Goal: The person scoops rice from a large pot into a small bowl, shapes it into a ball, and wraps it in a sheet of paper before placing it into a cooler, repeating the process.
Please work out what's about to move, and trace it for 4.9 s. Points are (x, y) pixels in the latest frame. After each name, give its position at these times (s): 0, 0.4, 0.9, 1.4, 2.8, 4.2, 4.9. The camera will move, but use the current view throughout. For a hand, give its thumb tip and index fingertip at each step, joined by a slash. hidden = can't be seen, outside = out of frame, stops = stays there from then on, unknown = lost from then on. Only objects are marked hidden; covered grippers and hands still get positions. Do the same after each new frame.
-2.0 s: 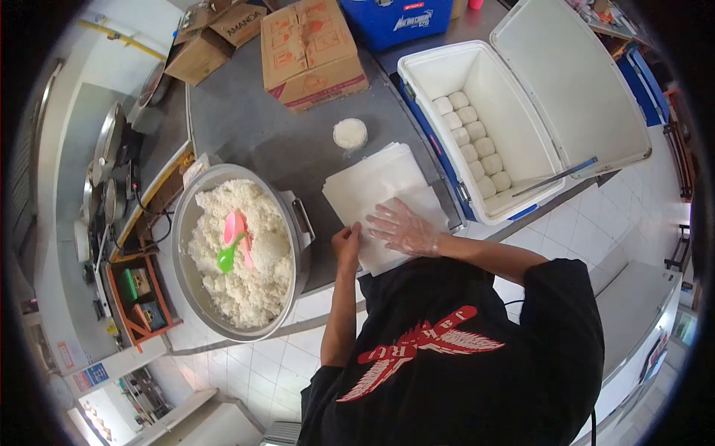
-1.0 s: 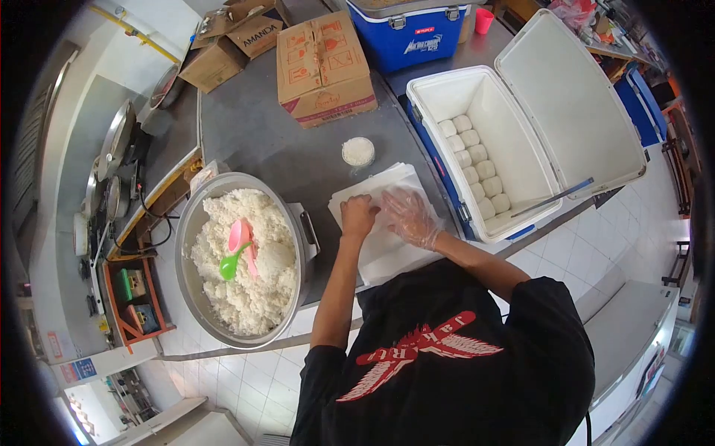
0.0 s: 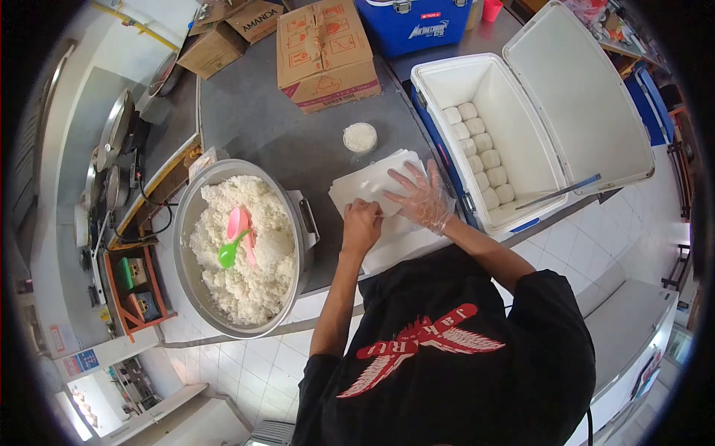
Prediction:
white wrapping paper sheet: (391, 216) (398, 223) (399, 230) (400, 237) (394, 234) (395, 234) (391, 227)
left hand: (380, 218)/(377, 214) (377, 243)/(383, 236) (386, 242)/(376, 225) (387, 266)/(386, 259) (361, 240)/(358, 245) (383, 250)/(384, 244) (378, 238)/(377, 232)
right hand: (398, 211)/(389, 194) (419, 218)/(416, 217) (421, 228)/(424, 220) (433, 244)/(432, 238) (386, 245)/(371, 228) (417, 236)/(414, 230) (411, 222)/(411, 219)

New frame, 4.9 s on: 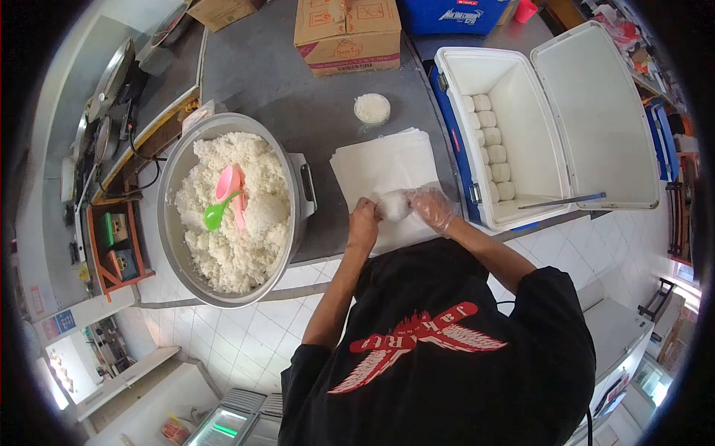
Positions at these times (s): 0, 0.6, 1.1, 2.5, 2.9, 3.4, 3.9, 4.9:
small white bowl: (372, 109) (372, 109) (372, 109) (372, 109) (372, 109) (372, 109) (372, 109) (384, 192)
white wrapping paper sheet: (392, 206) (416, 245) (450, 206) (455, 113) (456, 128) (445, 127) (494, 104) hidden
molded rice ball: (392, 206) (423, 243) (464, 212) (459, 112) (457, 128) (445, 126) (494, 104) hidden
left hand: (377, 215)/(376, 209) (367, 227)/(362, 227) (397, 190)/(397, 179) (377, 153)/(386, 145) (415, 206)/(409, 178) (411, 209)/(405, 181) (423, 198)/(415, 177) (358, 182)/(380, 175)
right hand: (413, 204)/(412, 200) (419, 190)/(401, 196) (473, 171)/(441, 184) (456, 119)/(450, 110) (445, 131)/(455, 132) (445, 131)/(446, 138) (452, 84)/(457, 80) (386, 212)/(379, 178)

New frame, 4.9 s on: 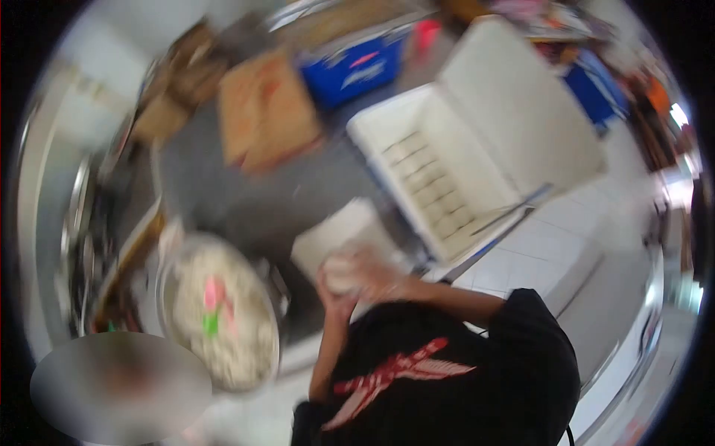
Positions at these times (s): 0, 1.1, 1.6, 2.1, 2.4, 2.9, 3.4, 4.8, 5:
small white bowl: (340, 273) (279, 333) (199, 395) (200, 393) (210, 389) (204, 401) (189, 329) (184, 339) (187, 344)
green plastic rice scoop: (211, 323) (211, 323) (209, 326) (194, 306) (219, 317) (194, 323) (164, 330) (155, 352) (165, 359)
left hand: (317, 270)/(334, 256) (290, 331)/(273, 318) (183, 401)/(185, 387) (194, 402)/(194, 389) (201, 397)/(201, 385) (198, 408)/(197, 397) (164, 359)/(162, 341) (166, 365)/(158, 351) (167, 366)/(160, 355)
right hand: (343, 294)/(327, 269) (286, 348)/(280, 335) (204, 327)/(199, 318) (186, 307)/(186, 304) (208, 312)/(208, 307) (226, 337)/(231, 335) (175, 335)/(156, 326) (168, 358)/(163, 356) (175, 355)/(169, 354)

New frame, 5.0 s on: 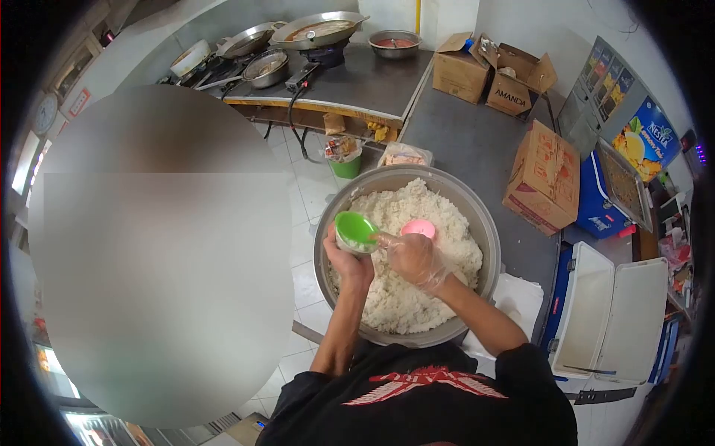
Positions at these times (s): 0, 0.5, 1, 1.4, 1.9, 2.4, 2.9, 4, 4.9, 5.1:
small white bowl: (354, 236) (337, 244) (414, 249) (468, 252) (519, 254) stops
green plastic rice scoop: (356, 229) (377, 212) hidden hidden hidden (400, 248) stops
white wrapping paper sheet: (511, 310) (511, 310) (511, 310) (511, 310) (511, 310) (502, 324) (502, 335) (497, 341) (492, 327) (500, 327)
left hand: (332, 232)/(343, 217) (315, 247)/(331, 230) (450, 271)/(456, 259) (518, 355)/(521, 346) (486, 357)/(492, 345) (493, 337)/(494, 333) (488, 340)/(496, 335) (484, 344)/(491, 339) (489, 308)/(479, 309) (491, 307)/(481, 309)
right hand: (392, 243)/(378, 233) (397, 240)/(394, 235) (437, 274)/(448, 238) (518, 257)/(526, 240) (533, 301)/(545, 288) (513, 359)/(521, 348) (527, 357)/(533, 346) (523, 358)/(522, 353) (531, 325)/(530, 328) (544, 326)/(545, 325)

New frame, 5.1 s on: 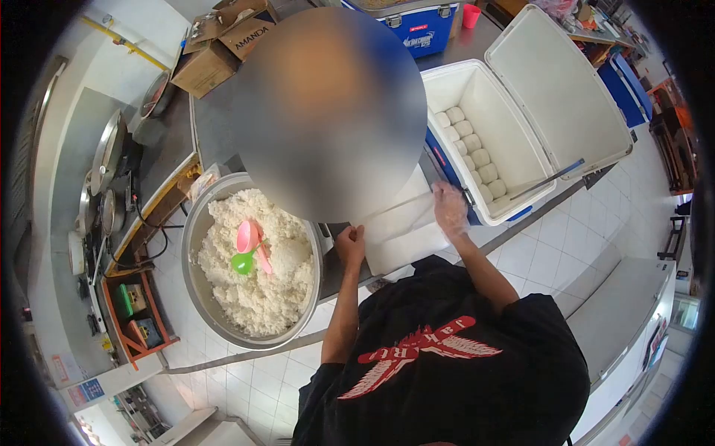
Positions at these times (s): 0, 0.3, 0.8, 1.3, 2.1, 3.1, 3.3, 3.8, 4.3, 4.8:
white wrapping paper sheet: (400, 225) (396, 231) (390, 221) (398, 220) (397, 226) (396, 221) (394, 219) (403, 239) (386, 226) (392, 192)
molded rice ball: hidden hidden hidden (397, 219) (396, 225) (395, 221) (394, 219) (403, 236) (388, 225) (393, 191)
left hand: (362, 226)/(358, 233) (362, 224)/(357, 223) (382, 200)/(375, 193) (382, 244)/(385, 238) (390, 248)/(387, 242) (381, 230)/(381, 226) (375, 224)/(376, 221) (374, 223)/(375, 215) (366, 205)/(375, 201) (364, 176)/(376, 171)
right hand: (434, 194)/(436, 189) (386, 230)/(380, 212) (390, 212)/(386, 193) (417, 218)/(415, 216) (416, 235)/(415, 227) (410, 215)/(407, 207) (405, 209)/(407, 207) (413, 191)/(398, 207) (396, 192)/(389, 199) (397, 171)/(401, 170)

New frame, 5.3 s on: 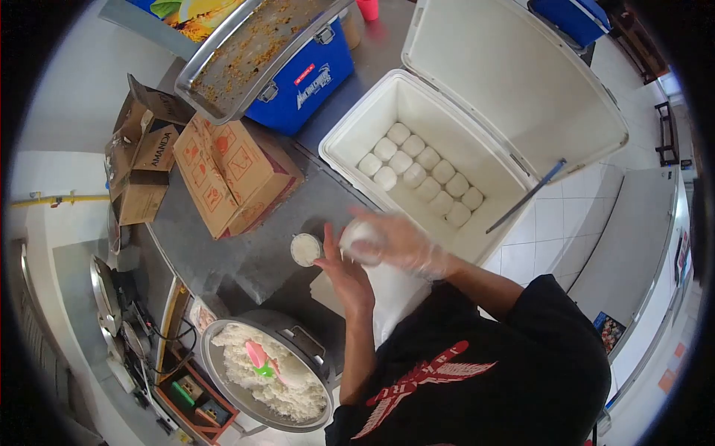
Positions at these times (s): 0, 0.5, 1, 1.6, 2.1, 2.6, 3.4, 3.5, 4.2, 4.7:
small white bowl: (306, 249) (306, 249) (306, 249) (300, 249) (357, 308) (347, 366) (287, 430) (287, 422) (288, 406) (287, 409)
green plastic rice scoop: (264, 371) (264, 371) (264, 371) (264, 371) (264, 371) (264, 371) (260, 373) (262, 366) (234, 358) (281, 385)
white wrapping paper sheet: (362, 241) (401, 192) (402, 195) hidden hidden hidden hidden hidden hidden hidden
molded rice ball: (362, 241) (401, 192) (402, 195) hidden hidden hidden hidden hidden hidden hidden
left hand: (314, 258)/(330, 230) (374, 287)/(359, 273) (374, 288)/(359, 273) (360, 295)/(346, 284) (360, 304)/(348, 297) (336, 375)/(327, 358) (281, 439)/(277, 429) (280, 432)/(277, 422) (279, 415)/(277, 405) (279, 417)/(277, 407)
right hand: (360, 242)/(356, 210) (399, 188)/(407, 195) (408, 202)/(409, 196) (307, 270)/(289, 259) (389, 332)/(373, 314) (347, 340)/(339, 327) (258, 375)/(254, 369) (262, 369)/(258, 364) (234, 359)/(229, 355) (274, 390)/(277, 385)

